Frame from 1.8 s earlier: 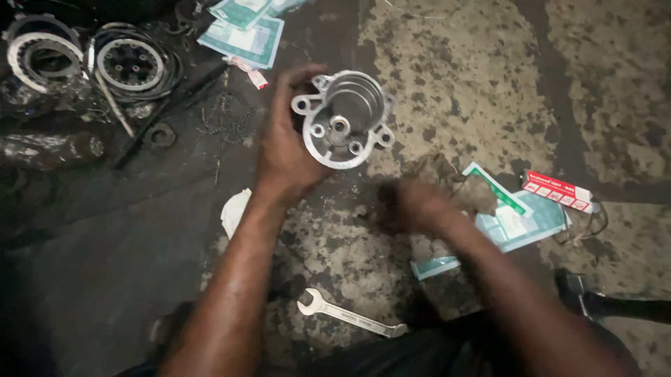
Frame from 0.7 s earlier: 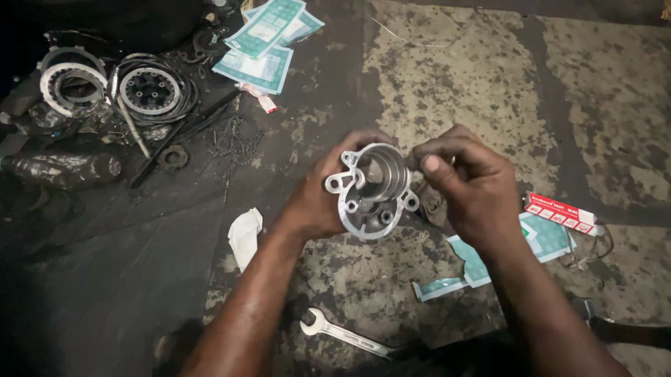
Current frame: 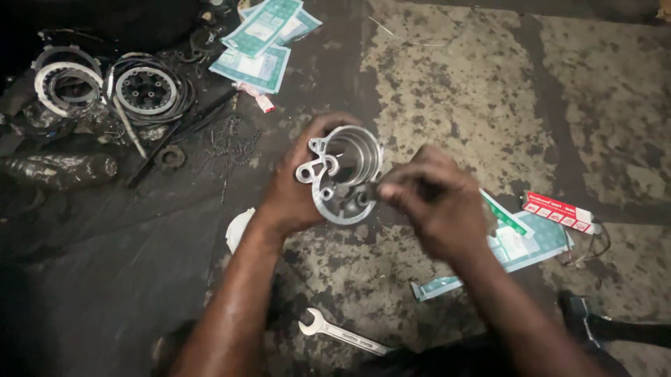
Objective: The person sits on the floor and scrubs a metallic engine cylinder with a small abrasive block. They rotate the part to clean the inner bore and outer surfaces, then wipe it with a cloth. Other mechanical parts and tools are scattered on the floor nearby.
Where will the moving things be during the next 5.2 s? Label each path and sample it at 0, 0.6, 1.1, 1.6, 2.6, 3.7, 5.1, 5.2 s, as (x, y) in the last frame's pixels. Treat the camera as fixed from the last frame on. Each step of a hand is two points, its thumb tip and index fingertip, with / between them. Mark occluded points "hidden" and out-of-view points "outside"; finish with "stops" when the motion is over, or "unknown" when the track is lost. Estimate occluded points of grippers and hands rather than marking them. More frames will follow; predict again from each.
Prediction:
silver metal engine cylinder housing: (345, 174) (355, 183) (352, 180) (349, 175) (340, 163) (342, 157) (343, 156) (339, 151)
small dark abrasive block: (371, 194) (379, 180) (377, 179) (376, 181) (376, 164) (374, 153) (369, 169) (354, 192)
left hand: (372, 203)/(355, 122) (381, 222)/(376, 139) (376, 219)/(369, 133) (375, 215)/(359, 128) (368, 177)/(339, 109) (367, 167)/(324, 113) (367, 162)/(330, 107) (377, 177)/(326, 108)
right hand: (380, 190)/(387, 183) (393, 165)/(398, 164) (395, 166)/(400, 164) (386, 176)/(394, 172) (379, 167)/(381, 154) (378, 164)/(382, 158) (372, 167)/(382, 169) (352, 189)/(362, 187)

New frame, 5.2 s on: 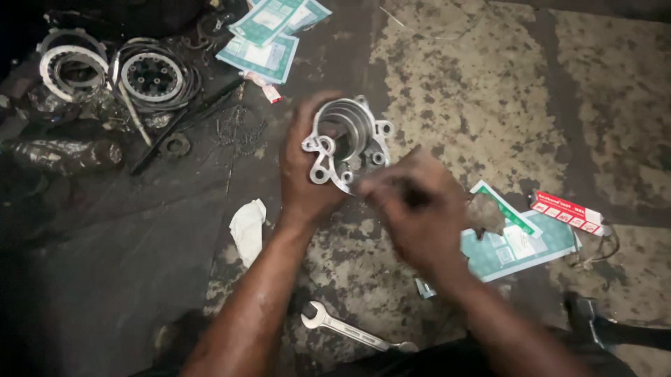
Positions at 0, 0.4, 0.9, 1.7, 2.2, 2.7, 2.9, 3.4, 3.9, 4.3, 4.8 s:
silver metal engine cylinder housing: (348, 143) (343, 139) (342, 138) (341, 136) (362, 155) (388, 158) (393, 169) (390, 173) (385, 173) (381, 201) (378, 199)
small dark abrasive block: (362, 186) (424, 130) (371, 167) (364, 174) (376, 191) (356, 188) (382, 178) (379, 192) (374, 200) (382, 151) (380, 155)
left hand: (386, 171)/(336, 99) (369, 145)/(325, 87) (389, 152)/(317, 88) (371, 134)/(310, 95) (392, 169)/(354, 98) (404, 198)/(390, 127) (416, 192)/(406, 130) (412, 214)/(413, 139) (410, 203)/(410, 136) (405, 223)/(414, 154) (404, 229)/(411, 159)
right hand: (360, 183)/(371, 181) (431, 130)/(413, 137) (384, 167)/(381, 156) (367, 178)/(370, 161) (390, 196)/(392, 185) (365, 196)/(373, 192) (384, 170)/(397, 170) (382, 175)/(394, 180) (373, 183)/(390, 185) (383, 156)/(402, 166) (382, 155)/(405, 168)

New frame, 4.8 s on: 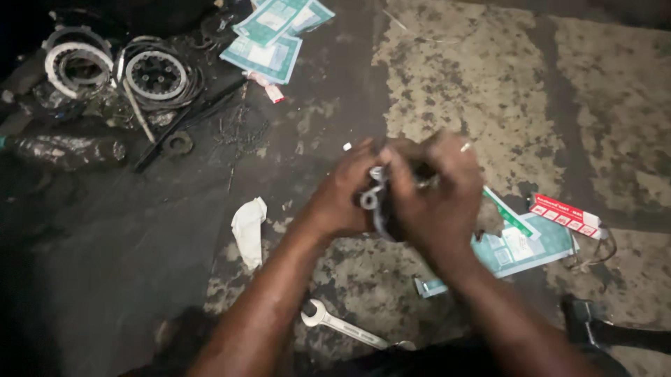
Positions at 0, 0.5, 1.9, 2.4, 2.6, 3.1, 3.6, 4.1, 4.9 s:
silver metal engine cylinder housing: (380, 194) (376, 183) (381, 171) (380, 164) (382, 167) (379, 194) (385, 200) stops
small dark abrasive block: (383, 150) (367, 166) (369, 200) (366, 200) (363, 205) (372, 188) (379, 171) (380, 165) (381, 156)
left hand: (405, 224)/(413, 154) (400, 191)/(400, 138) (398, 195)/(396, 139) (391, 190)/(391, 134) (394, 195)/(394, 134) (403, 210)/(408, 141) (399, 223)/(404, 146) (393, 222)/(394, 144) (397, 226)/(402, 165)
right hand: (384, 150)/(407, 163) (369, 167)/(377, 161) (374, 180)/(391, 190) (372, 187)/(382, 188) (358, 205)/(379, 206) (379, 162)/(401, 159) (384, 163)/(389, 161) (382, 164)/(382, 156) (386, 155)/(396, 152)

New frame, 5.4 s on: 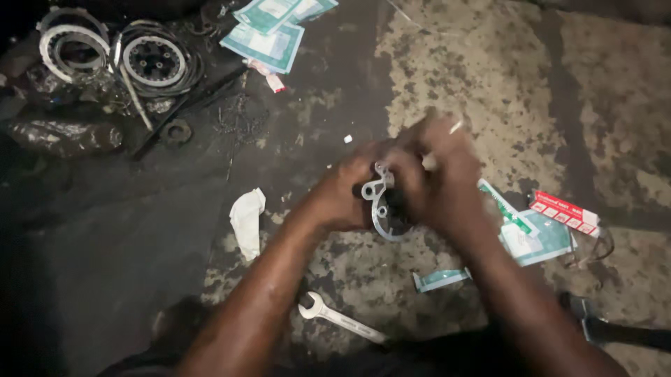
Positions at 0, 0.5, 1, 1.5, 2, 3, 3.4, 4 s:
silver metal engine cylinder housing: (387, 201) (382, 197) (393, 198) (391, 168) (387, 193) (378, 199) (385, 208) (380, 204)
small dark abrasive block: (394, 145) (408, 141) (422, 136) (431, 136) (402, 146) (391, 158) (403, 140) (391, 153)
left hand: (403, 219)/(413, 163) (398, 214)/(404, 137) (392, 235)/(402, 146) (383, 233)/(407, 138) (385, 166)/(403, 143) (376, 172)/(397, 147) (387, 190)/(401, 157) (384, 180)/(398, 149)
right hand: (389, 151)/(400, 147) (379, 161)/(390, 157) (426, 133)/(427, 138) (436, 128)/(445, 133) (409, 147)/(413, 141) (399, 162)/(388, 150) (410, 138)/(398, 161) (397, 151)/(395, 159)

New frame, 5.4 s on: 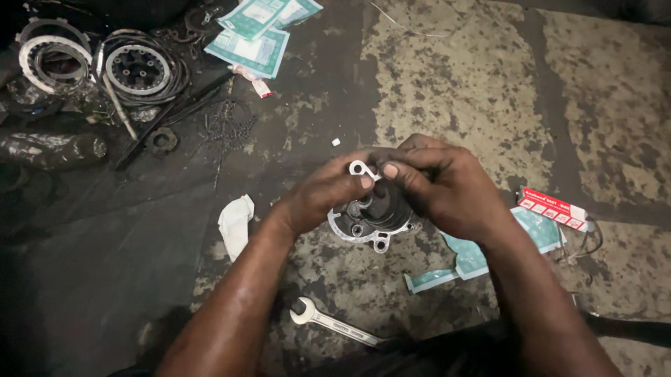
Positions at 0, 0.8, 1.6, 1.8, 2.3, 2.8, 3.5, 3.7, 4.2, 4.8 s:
silver metal engine cylinder housing: (370, 208) (361, 207) (366, 217) (363, 214) (368, 214) (364, 213) (363, 203) (363, 208) (360, 158) (375, 176)
small dark abrasive block: (381, 168) (374, 169) (376, 171) (375, 175) (373, 161) (375, 174) (390, 158) (380, 168) (406, 158) (391, 155)
left hand: (370, 180)/(396, 159) (361, 180)/(387, 139) (381, 193)/(391, 136) (367, 192)/(391, 137) (376, 185)/(391, 136) (374, 179)/(384, 132) (362, 175)/(382, 123) (365, 174)/(381, 128) (326, 146)/(360, 150) (360, 166)/(376, 169)
right hand: (387, 172)/(375, 161) (382, 170)/(368, 162) (382, 172)/(381, 191) (382, 177)/(380, 189) (378, 161)/(390, 183) (385, 176)/(382, 185) (396, 159)/(388, 162) (390, 170)/(382, 155) (409, 139)/(397, 155) (398, 147)/(396, 150)

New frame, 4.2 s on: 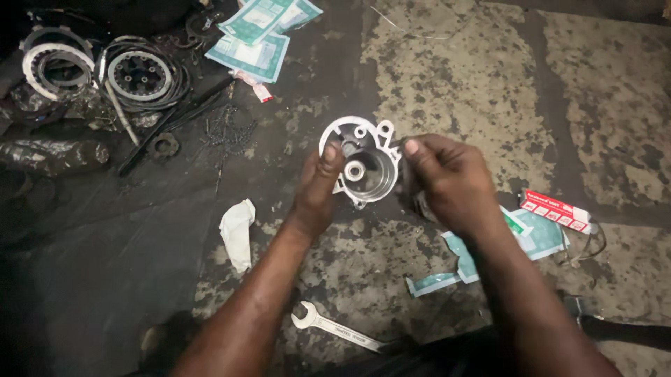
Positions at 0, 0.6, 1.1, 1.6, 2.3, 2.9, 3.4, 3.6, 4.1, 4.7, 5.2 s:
silver metal engine cylinder housing: (361, 162) (376, 181) (372, 191) (370, 203) (359, 191) (352, 201) (345, 202) (360, 227) (345, 231) (359, 184) (371, 184)
small dark abrasive block: (406, 162) (391, 159) (395, 166) (391, 164) (391, 189) (392, 199) (391, 203) (374, 170) (381, 213) (393, 175) (383, 174)
left hand: (327, 152)/(360, 154) (361, 171)/(376, 173) (347, 165)/(357, 190) (350, 186)/(355, 175) (332, 155)/(355, 180) (335, 163)/(345, 186) (325, 153)/(353, 178) (355, 174)/(372, 200) (346, 172)/(356, 207) (318, 133)/(368, 156) (339, 157)/(365, 154)
right hand: (409, 144)/(397, 159) (398, 151)/(396, 155) (394, 146)/(404, 180) (390, 146)/(398, 186) (386, 157)/(386, 185) (380, 170)/(374, 177) (382, 172)/(373, 181) (378, 162)/(400, 198) (367, 186)/(372, 203) (396, 149)/(392, 156) (391, 152)/(387, 153)

